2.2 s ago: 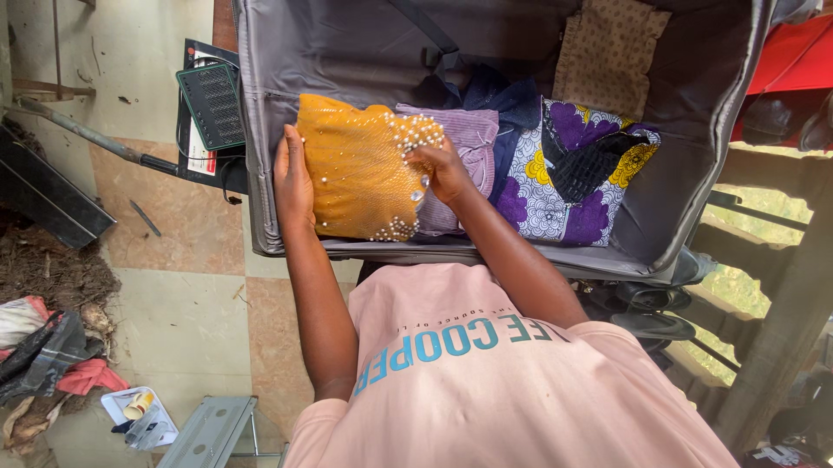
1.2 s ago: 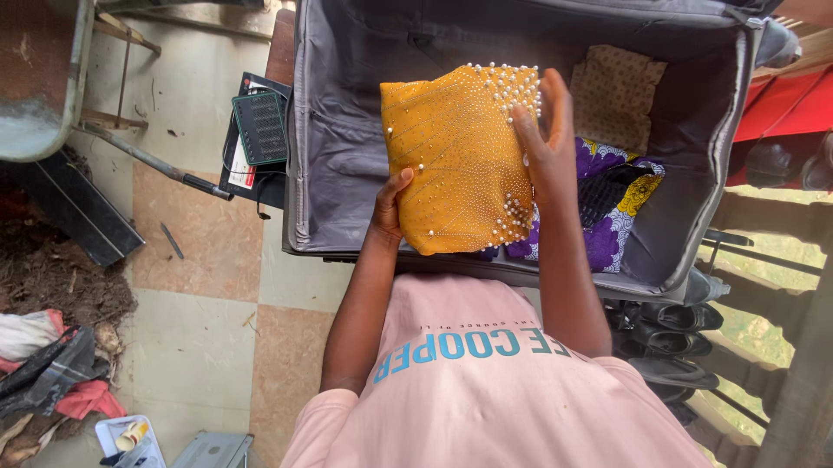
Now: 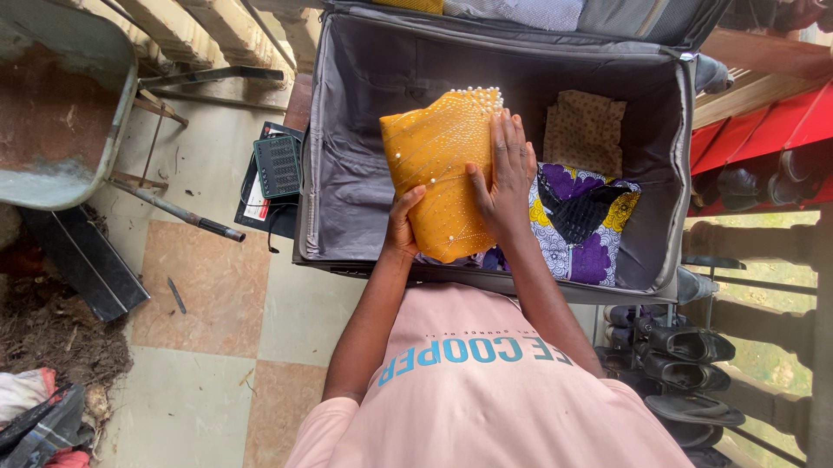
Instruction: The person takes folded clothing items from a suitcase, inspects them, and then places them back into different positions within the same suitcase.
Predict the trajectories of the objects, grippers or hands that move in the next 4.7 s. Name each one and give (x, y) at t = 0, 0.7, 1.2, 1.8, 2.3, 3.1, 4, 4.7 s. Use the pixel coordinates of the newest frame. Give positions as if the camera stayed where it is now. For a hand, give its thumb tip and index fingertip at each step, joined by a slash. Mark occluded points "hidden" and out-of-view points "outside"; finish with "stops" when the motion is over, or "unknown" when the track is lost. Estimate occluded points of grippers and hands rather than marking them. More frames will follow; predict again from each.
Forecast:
folded yellow beaded cloth: (444, 173) (442, 181) (450, 182) (451, 182) (434, 180) (432, 185) (429, 187) (410, 180)
left hand: (420, 190)/(430, 168) (398, 198)/(416, 174) (398, 188)/(419, 170) (385, 206)/(428, 185) (397, 199)/(413, 176) (394, 199)/(412, 178) (374, 201)/(395, 176) (356, 201)/(383, 170)
right hand: (466, 164)/(496, 119) (493, 181)/(490, 145) (492, 186)/(486, 161) (501, 179)/(493, 160) (480, 173)/(507, 129) (473, 170)/(490, 133) (500, 171)/(494, 154) (451, 243)/(465, 174)

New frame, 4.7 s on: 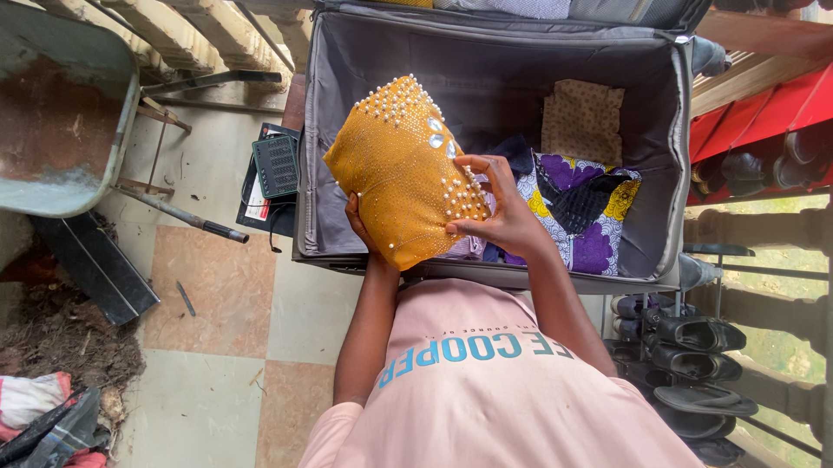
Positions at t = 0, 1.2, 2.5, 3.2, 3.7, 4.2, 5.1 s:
folded yellow beaded cloth: (404, 172) (430, 183) (429, 180) (438, 194) (449, 185) (438, 179) (437, 175)
left hand: (351, 195)/(378, 163) (369, 191)/(398, 171) (392, 186)/(397, 165) (397, 193)/(418, 173) (401, 185)/(410, 164) (404, 188)/(416, 169) (412, 182)/(417, 163)
right hand: (444, 233)/(457, 164) (492, 173)/(475, 158) (467, 173)/(504, 124) (499, 175)/(467, 162) (489, 169)/(478, 147) (480, 152)/(492, 125) (439, 175)/(490, 110)

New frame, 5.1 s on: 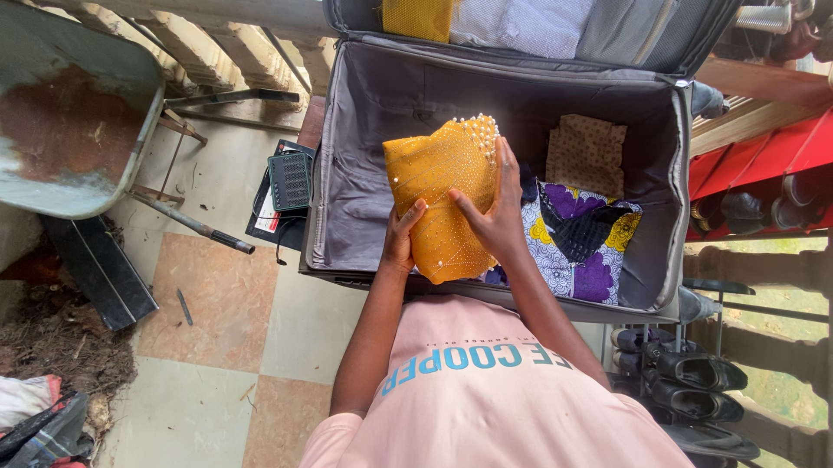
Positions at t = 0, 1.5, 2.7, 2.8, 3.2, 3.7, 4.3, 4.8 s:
folded yellow beaded cloth: (445, 198) (446, 194) (458, 239) (456, 238) (455, 235) (448, 189) (456, 191) (469, 205)
left hand: (421, 203)/(426, 185) (387, 199)/(420, 187) (413, 227)/(425, 195) (413, 229)/(423, 197) (411, 223)/(416, 188) (409, 203)/(400, 178) (413, 207)/(409, 185) (339, 208)/(412, 194)
right hand: (447, 197)/(499, 139) (485, 209)/(485, 174) (485, 246)/(474, 208) (483, 251)/(470, 203) (480, 223)/(474, 176) (512, 181)/(538, 140) (517, 193)/(516, 160) (530, 195)/(524, 168)

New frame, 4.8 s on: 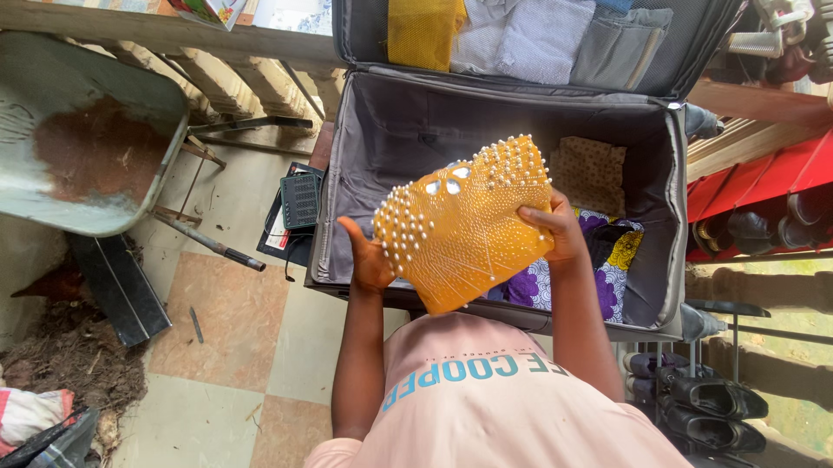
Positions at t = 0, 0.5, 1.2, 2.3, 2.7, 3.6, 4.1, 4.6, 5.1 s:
folded yellow beaded cloth: (466, 222) (471, 242) (448, 215) (448, 224) (448, 229) (447, 232) (465, 226) (467, 216) (457, 228)
left hand: (343, 225)/(413, 212) (427, 246)/(436, 221) (409, 233)/(422, 217) (386, 230)/(415, 217) (381, 226)/(420, 210) (383, 220)/(422, 204) (405, 209)/(429, 207) (417, 210)/(417, 197) (414, 221)/(434, 204)
right hand: (524, 212)/(518, 186) (494, 210)/(486, 191) (480, 215)/(493, 172) (473, 225)/(486, 184) (487, 222)/(478, 192) (477, 226)/(477, 194) (496, 217)/(488, 197) (494, 213)/(498, 184) (490, 217)/(473, 194)

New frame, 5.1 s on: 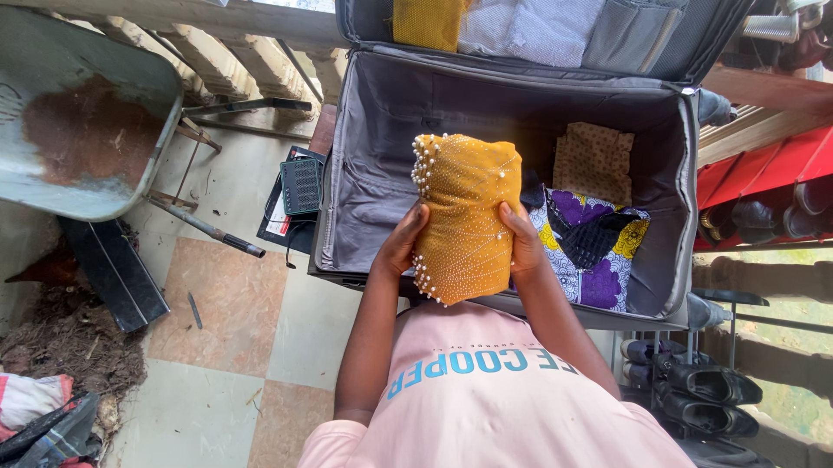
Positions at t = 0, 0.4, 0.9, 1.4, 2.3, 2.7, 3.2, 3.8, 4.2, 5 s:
folded yellow beaded cloth: (466, 217) (456, 225) (447, 213) (449, 221) (447, 217) (449, 218) (455, 225) (461, 228) (470, 209) (475, 217)
left hand: (423, 209)/(442, 192) (409, 216)/(443, 204) (410, 221)/(431, 199) (402, 217)/(422, 200) (409, 210)/(432, 197) (419, 216)/(440, 206) (420, 218)/(436, 208) (415, 207)/(440, 198) (437, 225)/(420, 184) (457, 230)/(457, 190)
right hand: (502, 207)/(483, 183) (497, 200)/(479, 183) (482, 194)/(500, 167) (480, 226)/(477, 188) (473, 201)/(505, 156) (452, 216)/(465, 166) (474, 200)/(512, 150) (496, 198)/(484, 194) (510, 186)/(500, 181) (506, 220)/(540, 194)

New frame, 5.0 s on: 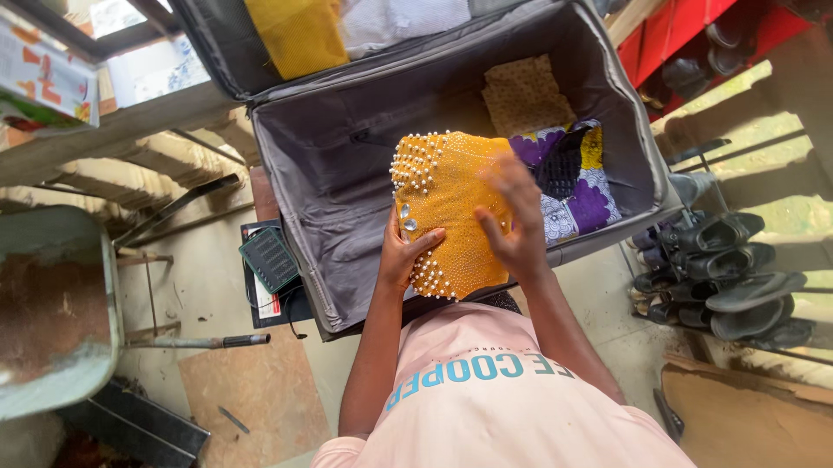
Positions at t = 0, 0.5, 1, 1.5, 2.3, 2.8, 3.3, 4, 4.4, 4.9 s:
folded yellow beaded cloth: (453, 213) (502, 226) (584, 287) (630, 326) (726, 425) (722, 435) (717, 438) outside outside outside
left hand: (442, 233)/(421, 194) (490, 244)/(470, 196) (575, 302)/(551, 241) (616, 330)/(596, 275) (705, 348)/(712, 353) (731, 389)/(728, 411) (747, 407)/(730, 435) (728, 457)/outside outside outside
right hand: (484, 203)/(503, 163) (502, 231)/(519, 182) (632, 249)/(669, 209) (725, 329)/(669, 293) outside/(790, 437) outside outside outside outside outside

